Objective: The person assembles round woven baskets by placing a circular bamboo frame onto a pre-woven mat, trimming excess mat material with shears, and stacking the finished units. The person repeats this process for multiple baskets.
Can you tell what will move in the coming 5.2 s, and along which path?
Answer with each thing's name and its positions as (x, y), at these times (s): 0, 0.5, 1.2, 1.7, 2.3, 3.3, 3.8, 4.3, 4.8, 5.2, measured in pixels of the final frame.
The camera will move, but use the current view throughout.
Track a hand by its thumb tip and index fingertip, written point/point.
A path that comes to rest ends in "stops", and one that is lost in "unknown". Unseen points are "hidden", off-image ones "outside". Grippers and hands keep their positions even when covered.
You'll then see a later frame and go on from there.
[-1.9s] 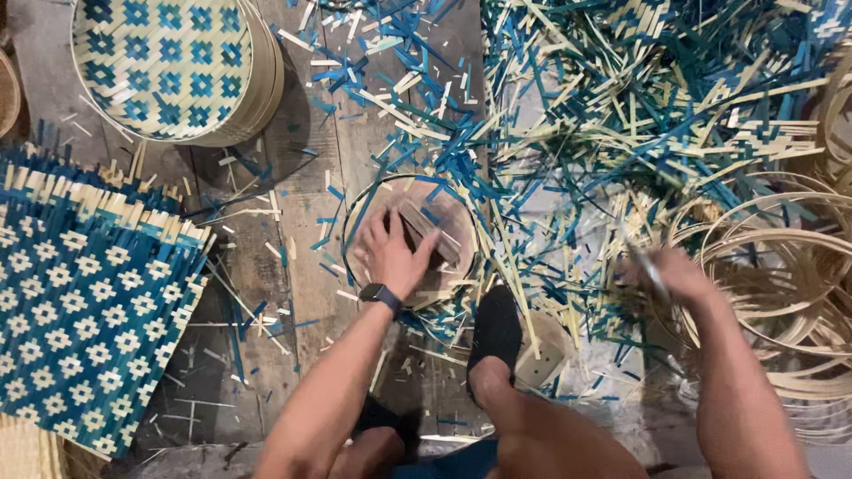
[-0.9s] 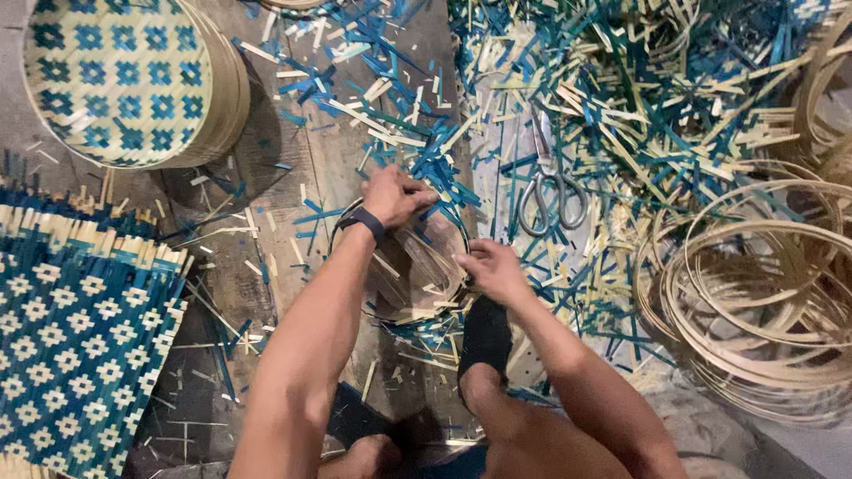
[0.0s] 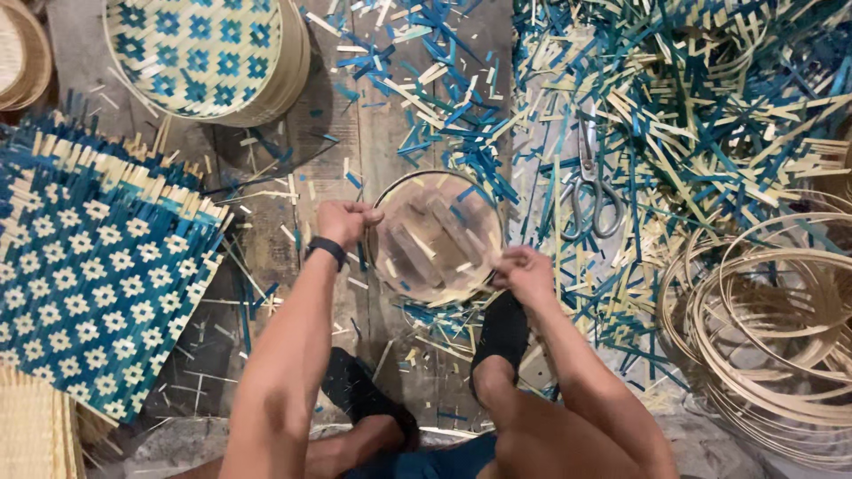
round wooden mold: (435, 238) (435, 222) (469, 234) (576, 253) (453, 225) (460, 216) (466, 218) (460, 210) (466, 199) hidden
round blue and cream woven basket: (435, 238) (436, 223) (459, 212) (398, 197) (347, 54) outside outside (193, 24) stops
blue and cream patterned woven mat: (96, 277) (96, 277) (96, 277) (96, 277) (96, 277) (96, 277) (96, 277) (96, 277) (40, 293) (420, 202)
left hand: (378, 213)/(368, 209) (403, 270)/(394, 276) (419, 257)/(409, 219) (431, 200)/(412, 172) (345, 174)/(356, 156) (218, 107)/(226, 81) (223, 110)/(235, 89) (237, 242)/(177, 206) (86, 275)/(70, 259) (458, 310)/(477, 280)
right hand: (500, 260)/(504, 253) (497, 242)/(503, 242) (485, 234)/(473, 218) (618, 244)/(576, 215) (509, 244)/(483, 233) (512, 249)/(490, 254) (508, 253)/(495, 263) (495, 251)/(476, 259) (502, 253)/(488, 276) (547, 225)/(527, 227)

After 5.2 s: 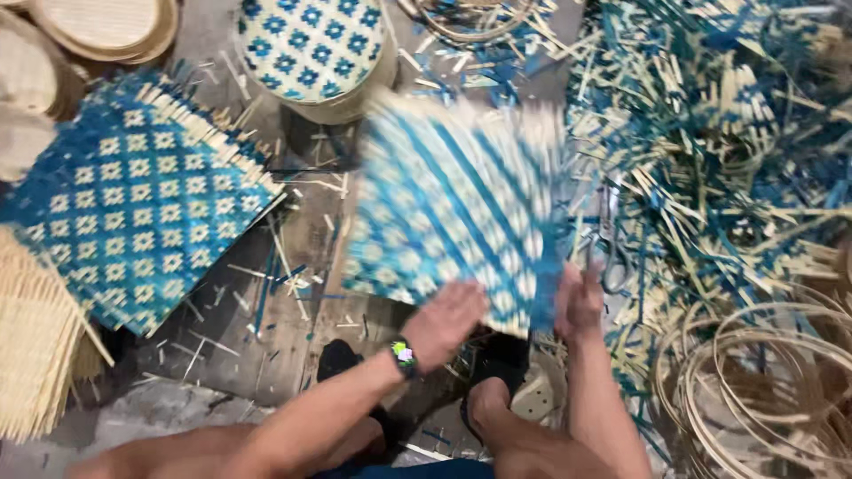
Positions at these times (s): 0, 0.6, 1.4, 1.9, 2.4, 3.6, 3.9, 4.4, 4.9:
blue and cream patterned woven mat: (455, 216) (467, 229) stops
thin bamboo hoop: hidden hidden outside (511, 390) (493, 321) (468, 241) stops
left hand: (467, 319)/(491, 293) (398, 234)/(392, 232) (397, 223)/(357, 199) (594, 213)/(584, 330) (442, 214)/(473, 240) (407, 225)/(401, 216) stops
right hand: (556, 267)/(538, 267) (528, 267)/(530, 255) (812, 405)/(821, 395) (558, 351)/(563, 338) (528, 241)/(551, 211) (535, 242)/(543, 233) (535, 235)/(544, 228) (539, 238)/(547, 230) (537, 240)/(542, 235)

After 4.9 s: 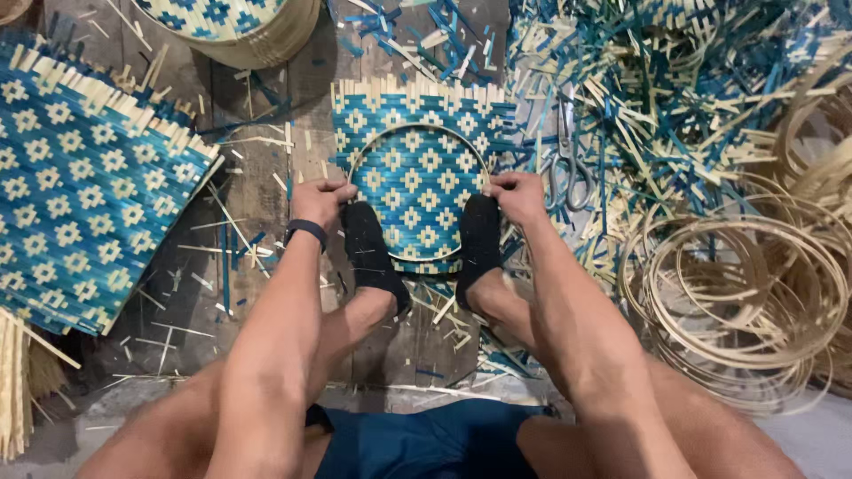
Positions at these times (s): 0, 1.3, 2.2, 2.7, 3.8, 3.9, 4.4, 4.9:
metal shears: (567, 162) (567, 162) (567, 162) hidden (553, 198) (551, 213) (544, 263) (518, 231)
round wooden mold: hidden hidden hidden hidden (422, 212) (424, 215) (437, 201) (439, 216)
blue and cream patterned woven mat: (419, 181) (426, 186) (421, 200) (412, 198) (423, 219) (422, 219) (432, 214) (437, 221)
left hand: (354, 189)/(346, 183) (414, 126)/(402, 144) (372, 146)/(366, 156) (369, 157)/(341, 163) (451, 216)/(405, 191) (450, 220)/(417, 179) (465, 228)/(424, 165) (475, 226)/(434, 172)
right hand: (487, 184)/(491, 178) (448, 133)/(461, 125) (384, 135)/(405, 140) (438, 112)/(441, 98) (543, 227)/(561, 216) (546, 238)/(547, 234) (536, 269)/(552, 265) (527, 241)/(543, 234)

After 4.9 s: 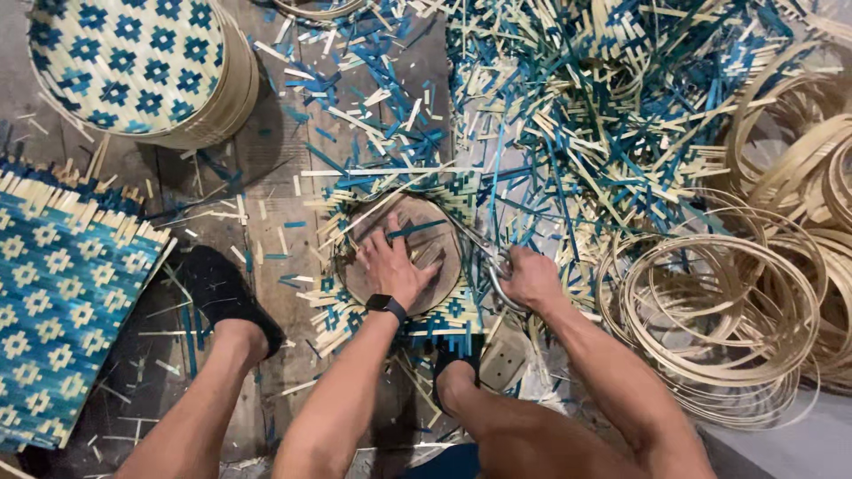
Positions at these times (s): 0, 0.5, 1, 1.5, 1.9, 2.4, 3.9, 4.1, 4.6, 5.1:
metal shears: (490, 255) (487, 229) (475, 224) (468, 221) (464, 231) (484, 227) (462, 213) (456, 212) (463, 235) (457, 221)
left hand: (440, 261)/(392, 212) (431, 275)/(407, 211) (418, 290)/(426, 223) (413, 281)/(430, 229) (430, 244)/(368, 219) (434, 272)/(403, 216) (424, 292)/(412, 225) (410, 295)/(412, 228) (436, 277)/(390, 224) (438, 285)/(403, 227)
right hand: (497, 269)/(513, 259) (496, 237)/(511, 221) (484, 232)/(499, 214) (485, 226)/(493, 213) (475, 232)/(492, 209) (486, 227)/(502, 211) (490, 227)/(494, 215) (495, 223)/(496, 214) (487, 261)/(490, 253) (485, 243)/(488, 234)

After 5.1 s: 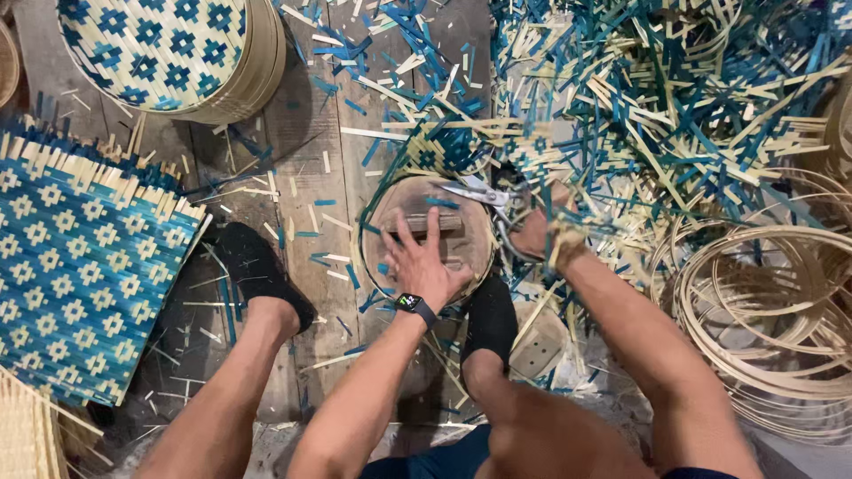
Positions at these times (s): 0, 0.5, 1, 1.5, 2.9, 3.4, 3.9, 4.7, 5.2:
metal shears: (493, 198) (501, 200) (508, 190) (498, 193) (544, 236) stops
round wooden mold: (427, 239) (428, 239) (426, 248) (422, 249) (428, 261) (424, 259) (421, 261) (425, 238) (425, 238)
blue and cream patterned woven mat: (427, 237) (429, 238) (427, 246) (421, 248) (433, 259) (428, 257) (423, 260) (423, 241) (420, 243)
left hand: (468, 268)/(433, 206) (460, 282)/(451, 214) (441, 295)/(458, 231) (461, 282)/(443, 216) (467, 200)/(451, 193) (449, 187)/(432, 181) (364, 243)/(360, 243) (398, 290)/(400, 296) (389, 286)/(387, 286)
right hand: (523, 224)/(526, 213) (521, 204)/(525, 193) (529, 202)/(535, 191) (527, 204)/(534, 193) (497, 250)/(505, 245) (511, 234)/(512, 227) (588, 182)/(606, 169) (489, 259)/(492, 255) (479, 256)/(496, 244)

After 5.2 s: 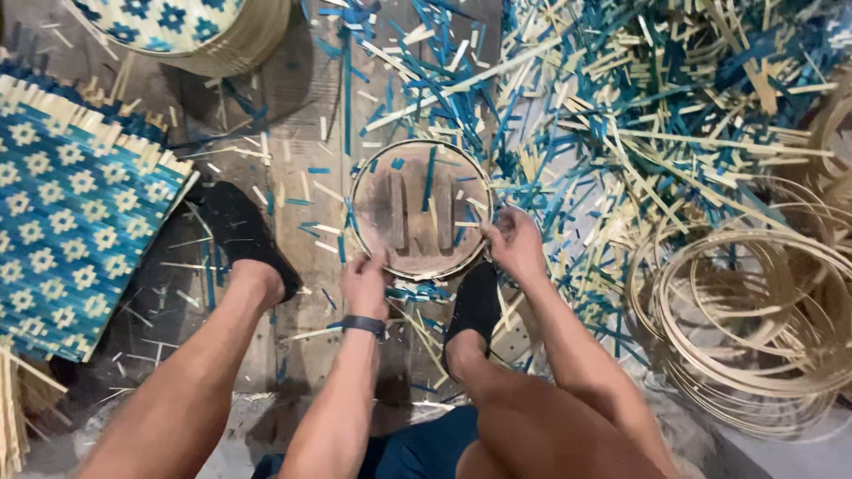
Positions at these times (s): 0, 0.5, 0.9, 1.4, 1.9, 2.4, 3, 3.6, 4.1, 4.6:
round wooden mold: (421, 209) (474, 195) (462, 200) (467, 188) (467, 188) (467, 188) (467, 188) (423, 170) (428, 167) hidden
blue and cream patterned woven mat: (421, 209) (465, 180) (349, 133) (431, 175) (475, 153) outside hidden hidden hidden hidden
blue and cream patterned woven mat: (69, 216) (69, 216) (69, 216) (69, 216) (69, 216) (69, 216) hidden hidden hidden (448, 169)
left hand: (385, 250)/(383, 251) (428, 233)/(414, 200) (272, 155)/(292, 165) (432, 184)/(407, 156) (427, 232)/(452, 210) (223, 21)/(236, 1) unknown
right hand: (479, 227)/(495, 216) (484, 206)/(479, 184) (514, 230)/(495, 219) (497, 267)/(496, 263) (494, 267)/(496, 266) (483, 272)/(484, 270) (495, 269)/(501, 264) (482, 234)/(483, 243) (501, 229)/(506, 232) (531, 190)/(532, 176)

